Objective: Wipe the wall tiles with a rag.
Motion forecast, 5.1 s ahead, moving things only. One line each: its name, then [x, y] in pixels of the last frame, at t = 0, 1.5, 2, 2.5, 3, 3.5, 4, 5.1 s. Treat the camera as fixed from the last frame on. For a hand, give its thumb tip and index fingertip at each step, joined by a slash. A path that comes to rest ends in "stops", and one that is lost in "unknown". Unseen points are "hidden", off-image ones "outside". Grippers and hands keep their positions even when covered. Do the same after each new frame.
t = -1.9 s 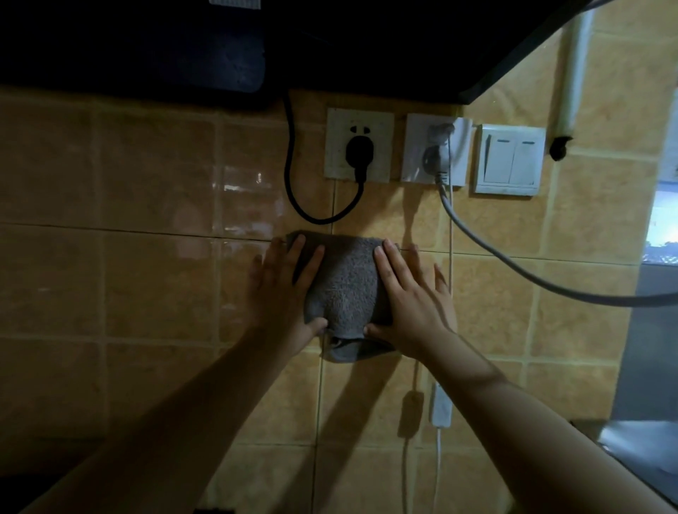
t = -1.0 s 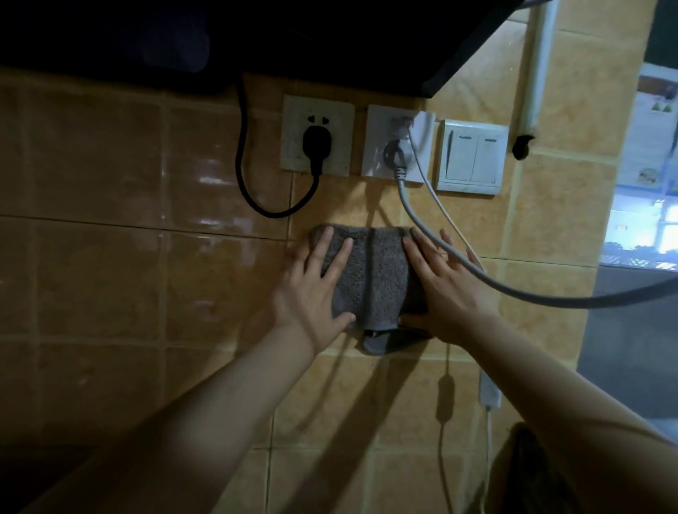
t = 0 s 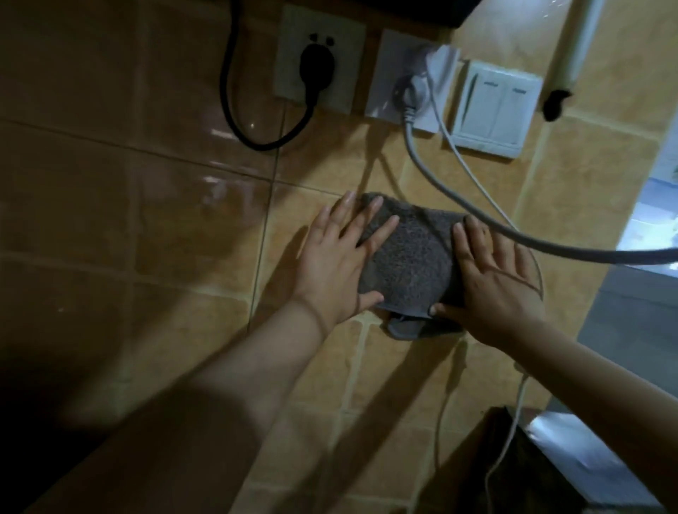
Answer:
gray rag: [413, 264] [344, 278] [282, 303] [283, 327] [290, 356] [327, 367] [383, 372] [374, 399]
left hand: [393, 290]/[400, 208] [325, 305]/[321, 226] [268, 333]/[253, 261] [269, 352]/[256, 280] [277, 377]/[262, 312] [310, 387]/[303, 320] [360, 388]/[364, 323] [353, 416]/[358, 359]
right hand: [426, 302]/[459, 215] [360, 318]/[395, 223] [306, 339]/[323, 245] [305, 360]/[323, 273] [312, 387]/[327, 306] [347, 398]/[366, 317] [397, 408]/[425, 329] [385, 430]/[416, 354]

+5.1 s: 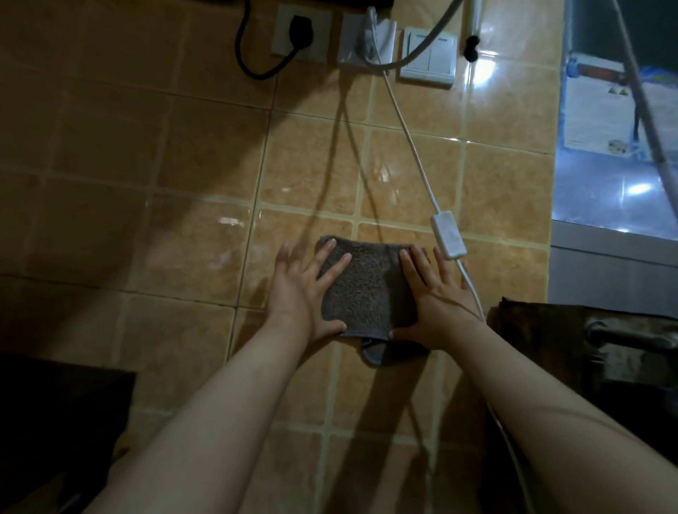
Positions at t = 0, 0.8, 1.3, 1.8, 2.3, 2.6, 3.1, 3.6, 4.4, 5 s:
gray rag: [370, 295] [274, 301] [243, 343] [238, 388] [235, 416] [262, 399] [332, 382] [371, 388] [395, 423] [326, 448]
left hand: [351, 318]/[350, 247] [260, 328]/[251, 255] [233, 370]/[220, 298] [224, 414]/[211, 340] [220, 441]/[206, 368] [246, 425]/[236, 347] [312, 404]/[306, 328] [354, 414]/[350, 337] [374, 451]/[377, 375] [303, 473]/[311, 398]
right hand: [385, 332]/[404, 244] [294, 336]/[309, 247] [265, 377]/[283, 286] [260, 422]/[276, 330] [262, 449]/[274, 355] [291, 433]/[299, 340] [353, 418]/[366, 327] [393, 427]/[408, 337] [414, 466]/[432, 377] [344, 495]/[370, 397]

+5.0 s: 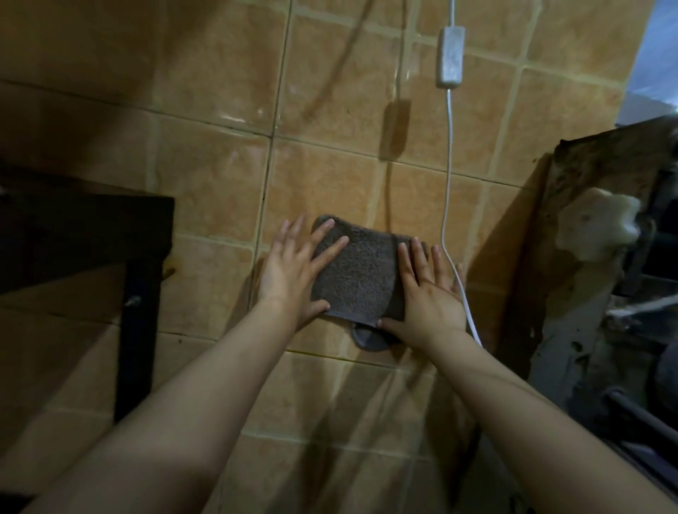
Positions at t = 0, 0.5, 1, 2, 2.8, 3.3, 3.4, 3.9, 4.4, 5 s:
gray rag: [360, 278] [299, 284] [260, 307] [265, 332] [371, 331] [408, 344] [410, 348] [412, 375] [380, 393] [308, 389]
left hand: [337, 299]/[348, 230] [279, 308]/[280, 240] [246, 331]/[235, 265] [249, 351]/[244, 288] [350, 351]/[353, 287] [385, 364]/[396, 303] [389, 366]/[402, 308] [387, 393]/[401, 340] [353, 410]/[370, 357] [277, 410]/[292, 349]
right hand: [374, 316]/[405, 237] [317, 316]/[342, 237] [281, 336]/[301, 259] [288, 357]/[307, 290] [386, 363]/[411, 290] [423, 380]/[449, 309] [425, 378]/[450, 313] [417, 398]/[456, 345] [391, 420]/[420, 365] [337, 412]/[348, 360]

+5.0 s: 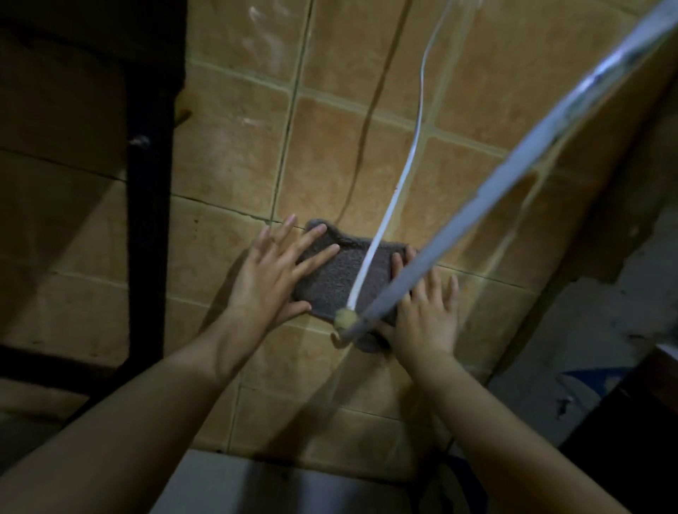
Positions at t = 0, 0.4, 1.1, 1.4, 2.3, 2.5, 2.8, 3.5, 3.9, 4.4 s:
gray rag: [342, 280] [308, 276] [268, 286] [253, 305] [312, 322] [333, 317] [359, 325] [380, 356] [394, 374] [357, 378]
left hand: [305, 301]/[327, 234] [277, 303]/[289, 230] [254, 302]/[240, 243] [238, 323]/[226, 265] [293, 334]/[295, 279] [313, 329]/[320, 276] [332, 331]/[345, 286] [355, 361]/[376, 323] [363, 383]/[387, 345] [326, 389]/[342, 350]
right hand: [372, 307]/[395, 248] [333, 322]/[357, 242] [301, 332]/[308, 252] [288, 346]/[295, 270] [335, 348]/[353, 291] [361, 352]/[383, 283] [377, 353]/[406, 293] [393, 380]/[430, 337] [404, 397]/[440, 356] [370, 403]/[399, 359]

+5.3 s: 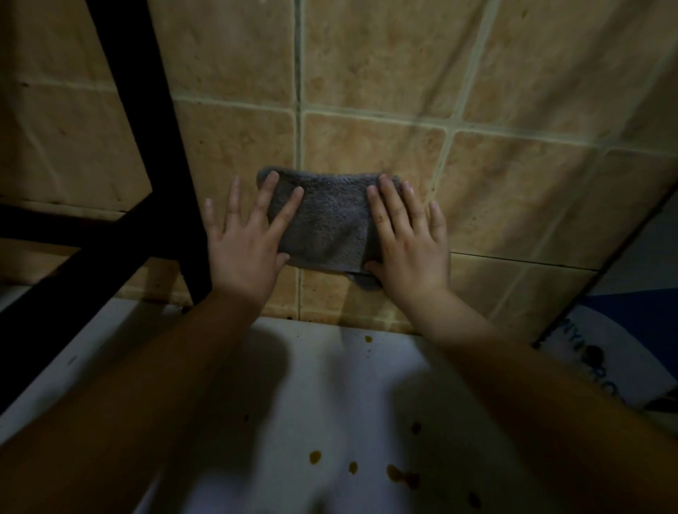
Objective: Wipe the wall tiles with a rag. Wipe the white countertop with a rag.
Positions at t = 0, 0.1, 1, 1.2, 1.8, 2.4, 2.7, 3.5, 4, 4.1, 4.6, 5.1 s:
gray rag: [329, 224] [321, 229] [346, 266] [364, 270] [380, 292] [360, 322] [319, 356] [321, 426] [318, 382] [322, 373] [345, 361] [378, 372]
left hand: [295, 249]/[296, 184] [288, 253]/[288, 191] [311, 293]/[315, 235] [333, 298]/[337, 240] [347, 301]/[347, 245] [322, 321]/[326, 268] [262, 351]/[277, 328] [313, 434]/[297, 375] [314, 388]/[301, 337] [315, 379]/[302, 331] [344, 373]/[329, 323] [379, 383]/[361, 332]
right hand: [363, 260]/[373, 183] [358, 262]/[361, 190] [396, 279]/[389, 221] [414, 291]/[410, 228] [398, 326]/[422, 272] [389, 313]/[389, 297] [340, 308]/[335, 290] [333, 454]/[343, 390] [334, 401]/[339, 346] [336, 394]/[340, 338] [360, 379]/[365, 329] [394, 392]/[401, 341]

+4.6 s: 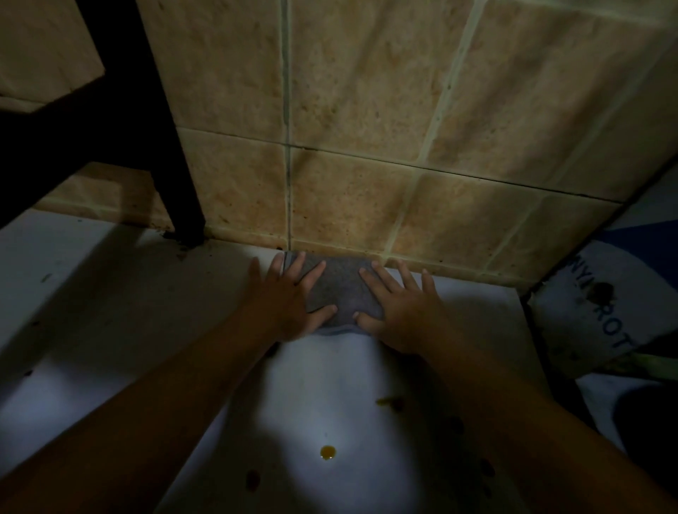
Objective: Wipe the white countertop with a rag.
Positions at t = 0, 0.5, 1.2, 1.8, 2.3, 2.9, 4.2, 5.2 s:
gray rag: [338, 293] [372, 304] [331, 365] [265, 329] [255, 283] [267, 290] [381, 360] [460, 320]
left hand: [336, 303]/[323, 254] [372, 314]/[356, 264] [320, 375]/[307, 314] [249, 338]/[237, 283] [247, 291]/[228, 248] [258, 301]/[244, 257] [380, 377]/[359, 315] [455, 335]/[437, 282]
right hand: [353, 311]/[362, 262] [388, 323]/[398, 275] [349, 388]/[363, 328] [276, 349]/[289, 294] [264, 301]/[278, 256] [280, 310]/[295, 264] [401, 385]/[416, 326] [473, 342]/[492, 299]

